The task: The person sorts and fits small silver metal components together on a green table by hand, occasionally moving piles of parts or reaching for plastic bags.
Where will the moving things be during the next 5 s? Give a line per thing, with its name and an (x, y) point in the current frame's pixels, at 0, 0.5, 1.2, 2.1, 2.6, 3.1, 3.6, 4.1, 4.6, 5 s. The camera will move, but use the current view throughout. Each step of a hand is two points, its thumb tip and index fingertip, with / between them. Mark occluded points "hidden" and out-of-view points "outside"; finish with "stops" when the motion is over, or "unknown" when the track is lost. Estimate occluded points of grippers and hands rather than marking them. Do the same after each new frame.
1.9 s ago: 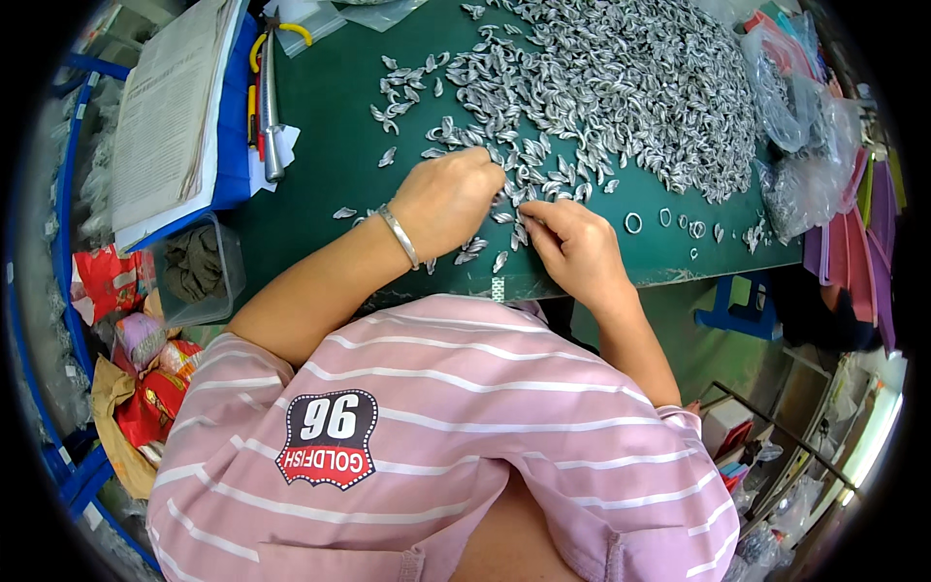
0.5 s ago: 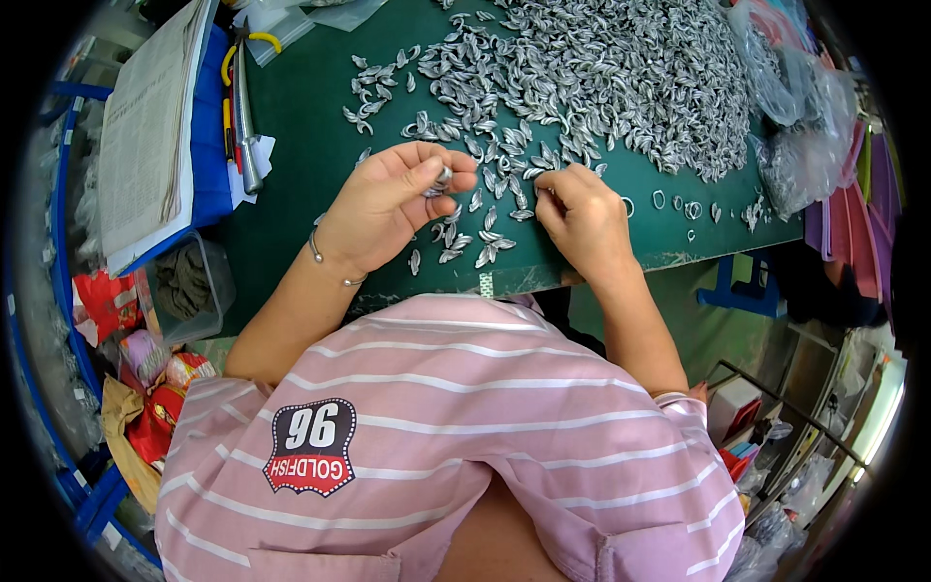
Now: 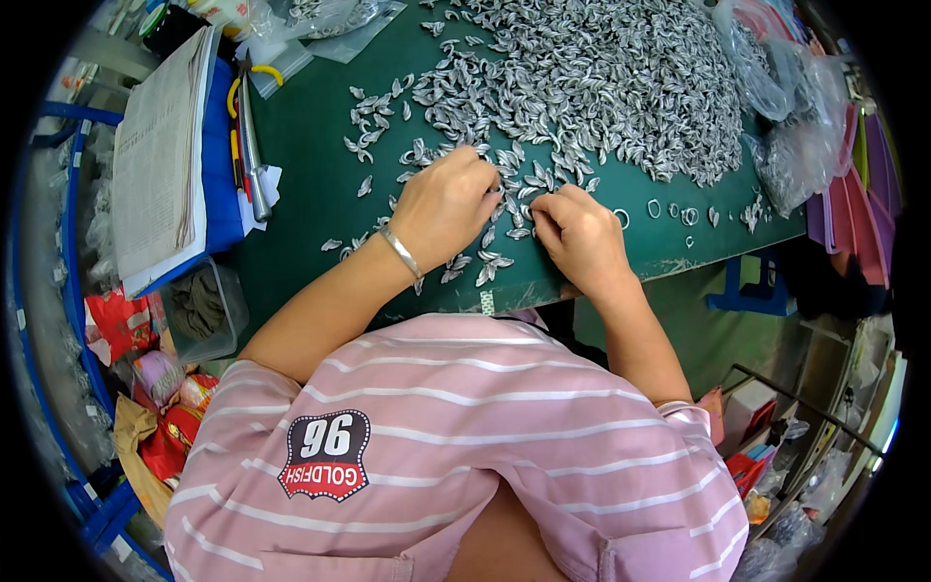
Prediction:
handful of silver leaf-shaped parts: hidden hidden (470, 185) (477, 224) (431, 223) (351, 70) hidden hidden hidden hidden
left hand: (494, 194)/(491, 186) (485, 191)/(491, 186) (494, 194)/(493, 189) (520, 234)/(510, 235) (438, 180)/(455, 189) (337, 49)/(350, 37) (369, 139)/(371, 134) (414, 169)/(409, 162) (356, 159)/(354, 147) (355, 175)/(353, 165)
right hand: (538, 214)/(538, 208) (519, 224)/(525, 219) (539, 239)/(540, 232) (523, 234)/(523, 220) outside (494, 154)/(478, 147) (487, 228)/(473, 215) (491, 134)/(478, 120) (434, 160)/(438, 172) unknown

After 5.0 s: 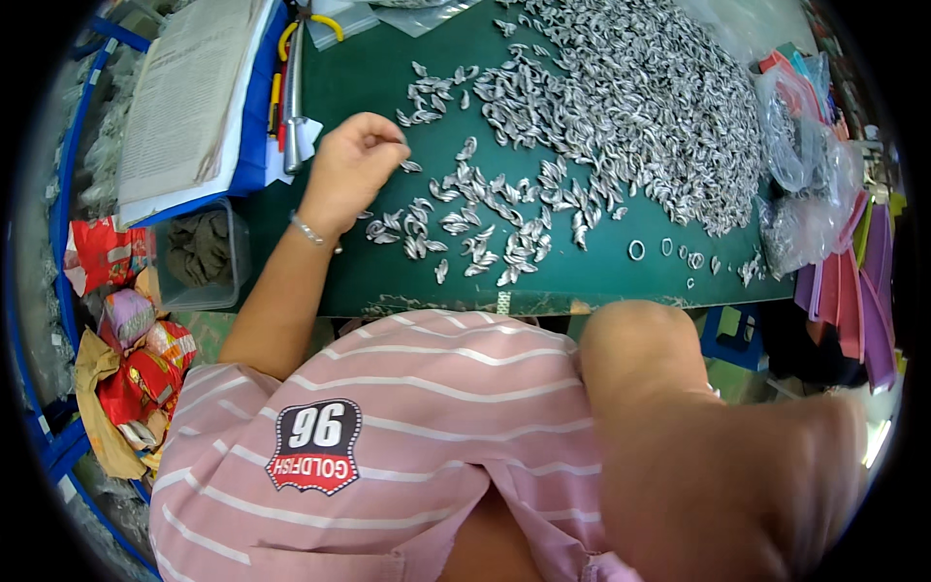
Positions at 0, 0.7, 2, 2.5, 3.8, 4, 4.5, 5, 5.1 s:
handful of silver leaf-shaped parts: hidden (382, 217) hidden (337, 204) hidden hidden hidden hidden (362, 239)
left hand: (399, 150)/(398, 140) (398, 222)/(397, 207) (419, 227)/(421, 216) (336, 192)/(340, 180) (380, 237)/(374, 226) (378, 236)/(375, 228) (378, 238)/(380, 231) (384, 246)/(389, 231) (387, 249)/(395, 223)
right hand: (779, 567)/(758, 550) outside (442, 204)/(435, 196) (453, 169)/(446, 164) (476, 248)/(480, 239) (527, 225)/(525, 222) (504, 221)/(495, 204) (524, 218)/(525, 210) (555, 206)/(549, 202)

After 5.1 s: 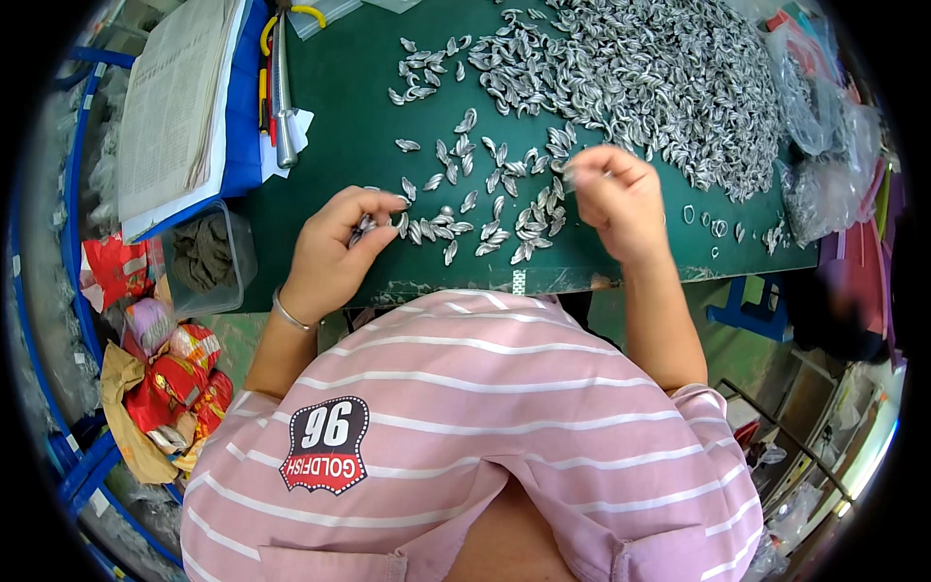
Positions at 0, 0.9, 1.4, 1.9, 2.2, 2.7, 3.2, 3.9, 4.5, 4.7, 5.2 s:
handful of silver leaf-shaped parts: (362, 227) hidden hidden (481, 131) (488, 157) (442, 75) hidden hidden hidden hidden hidden
left hand: (390, 234)/(395, 207) (496, 114)/(498, 103) (522, 115)/(518, 105) (508, 144)/(503, 135) (491, 138)/(503, 138) (436, 43)/(461, 41) outside (365, 116)/(367, 103) (416, 114)/(416, 108) (391, 84)/(392, 68) (425, 98)/(415, 97)
right hand: (565, 174)/(558, 170) (556, 167)/(550, 155) (626, 139)/(617, 152) (595, 197)/(595, 166) (624, 179)/(620, 156) (561, 167)/(554, 149) (576, 218)/(577, 210) (761, 237)/(766, 230) (593, 157)/(589, 143) (493, 149)/(486, 141) (490, 80)/(482, 84)

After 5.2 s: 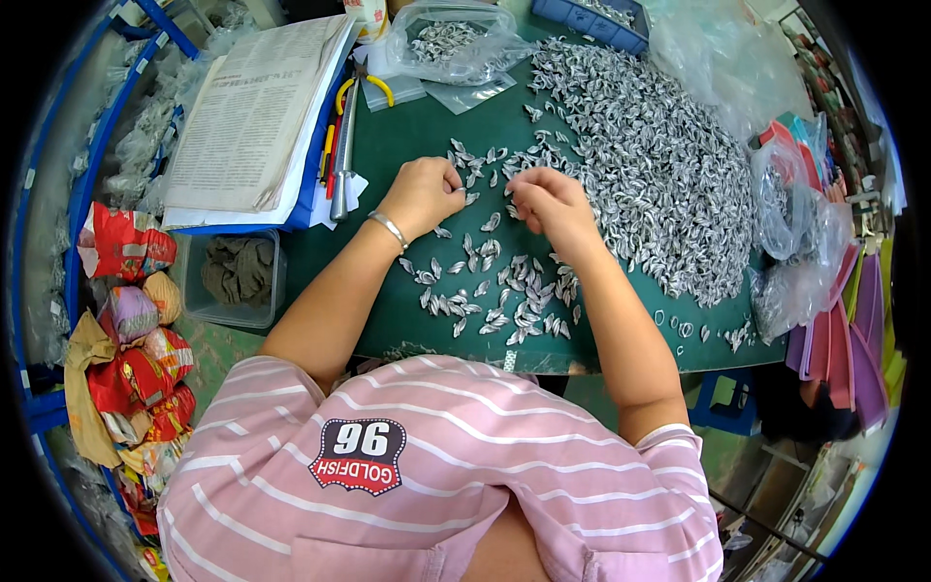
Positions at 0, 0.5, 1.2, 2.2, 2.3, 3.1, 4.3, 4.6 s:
left hand: (459, 192)/(451, 190) (464, 164)/(454, 158) (462, 175)/(459, 169) (510, 150)/(512, 149) (505, 148)/(509, 148) (494, 201)/(488, 197) (507, 231)/(511, 238) (492, 216)/(506, 225)
right hand: (516, 191)/(508, 192) (520, 150)/(511, 155) (547, 122)/(542, 123) (533, 169)/(537, 169) (532, 168)/(536, 169) (552, 209)/(549, 202) (557, 243)/(550, 237) (534, 248)/(529, 230)

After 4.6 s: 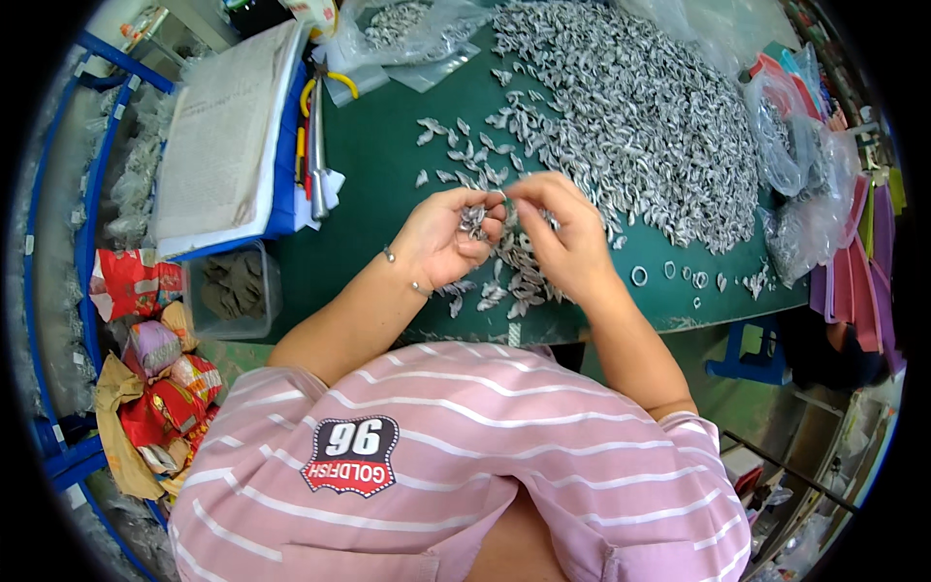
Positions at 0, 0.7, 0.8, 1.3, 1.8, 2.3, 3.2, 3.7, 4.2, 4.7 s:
left hand: (474, 188)/(490, 194) (390, 58)/(394, 53) (385, 101)/(392, 86) (407, 160)/(415, 144) (386, 185)/(394, 175) (451, 277)/(461, 266) (412, 268)/(418, 248) (424, 258)/(429, 241) (378, 57)/(385, 49) (431, 244)/(434, 228)
right hand: (519, 213)/(510, 196) (569, 244)/(573, 231) (645, 238)/(648, 228) (717, 285)/(723, 278) (675, 274)/(682, 263) (523, 307)/(517, 286) (463, 280)/(461, 278) (501, 267)/(504, 261) (499, 273)/(491, 258) (475, 296)/(471, 294)

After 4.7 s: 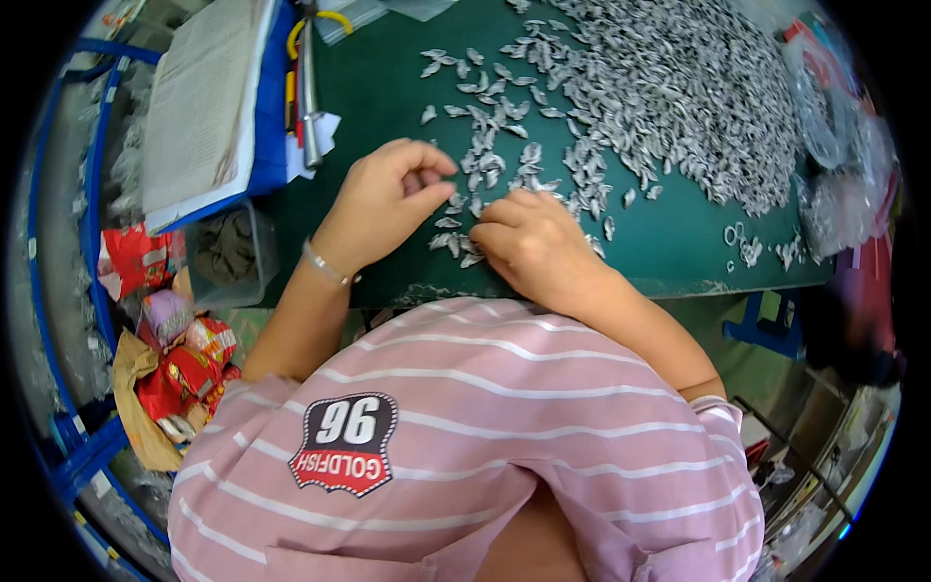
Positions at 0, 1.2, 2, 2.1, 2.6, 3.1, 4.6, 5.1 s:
left hand: (440, 190)/(442, 171) (493, 231)/(506, 214) (485, 221)/(491, 213) (491, 216)/(498, 209) (562, 151)/(569, 142) outside (540, 159)/(560, 140) outside
right hand: (491, 248)/(487, 245) (544, 271)/(548, 209) (571, 201)/(574, 163) (604, 180)/(604, 149) (615, 200)/(607, 175) (600, 165)/(586, 143) (634, 152)/(634, 126) (651, 155)/(649, 147)

